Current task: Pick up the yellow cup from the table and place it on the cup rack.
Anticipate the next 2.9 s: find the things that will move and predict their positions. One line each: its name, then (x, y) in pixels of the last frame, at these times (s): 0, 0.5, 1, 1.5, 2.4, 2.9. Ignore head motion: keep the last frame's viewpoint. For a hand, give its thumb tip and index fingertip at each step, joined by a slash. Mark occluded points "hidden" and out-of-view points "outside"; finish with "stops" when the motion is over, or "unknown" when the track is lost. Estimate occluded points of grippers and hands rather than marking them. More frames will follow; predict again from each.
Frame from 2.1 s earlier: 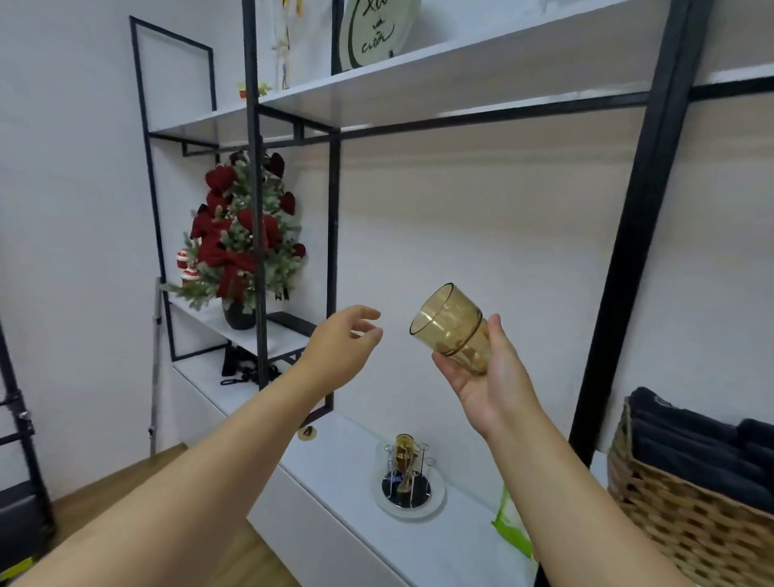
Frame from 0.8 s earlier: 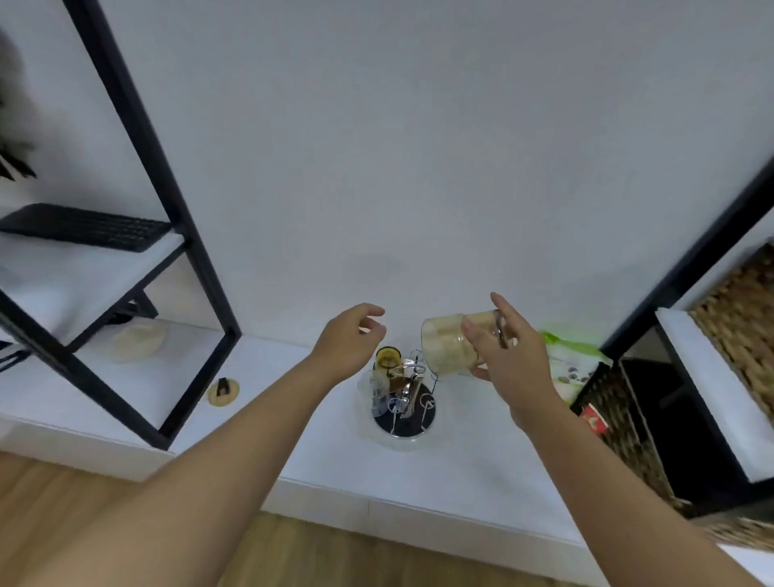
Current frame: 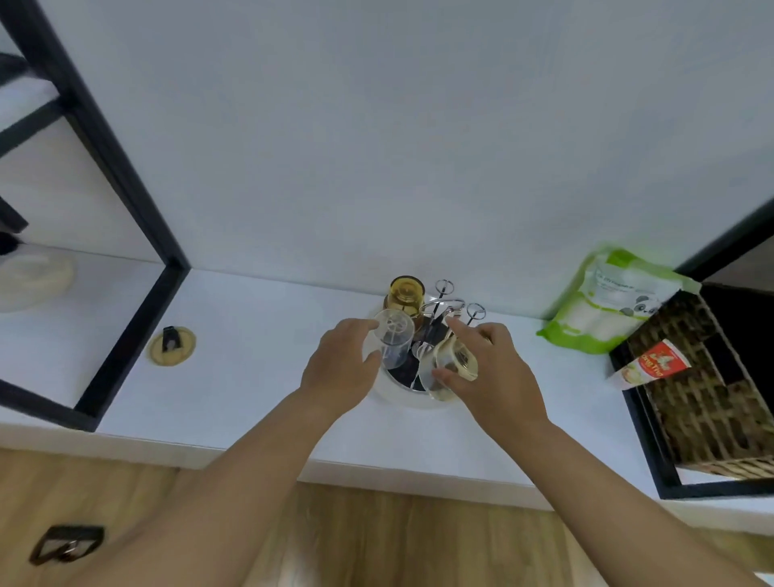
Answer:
pale yellow glass cup: (450, 364) (437, 356) (426, 362) (424, 367) (461, 361) hidden
clear glass cup: (393, 336) (396, 338) (399, 337) (397, 340) (419, 365) (428, 366)
dark amber glass cup: (405, 298) (405, 298) (405, 298) (405, 298) (405, 298) (389, 334)
left hand: (380, 349)/(378, 320) (391, 340)/(392, 312) (395, 332)/(399, 312) (395, 336)/(396, 314) (430, 377)/(418, 340) (427, 360)/(407, 309)
right hand: (439, 366)/(452, 315) (426, 358)/(433, 309) (412, 369)/(422, 312) (409, 377)/(421, 318) (444, 382)/(451, 327) (418, 381)/(444, 319)

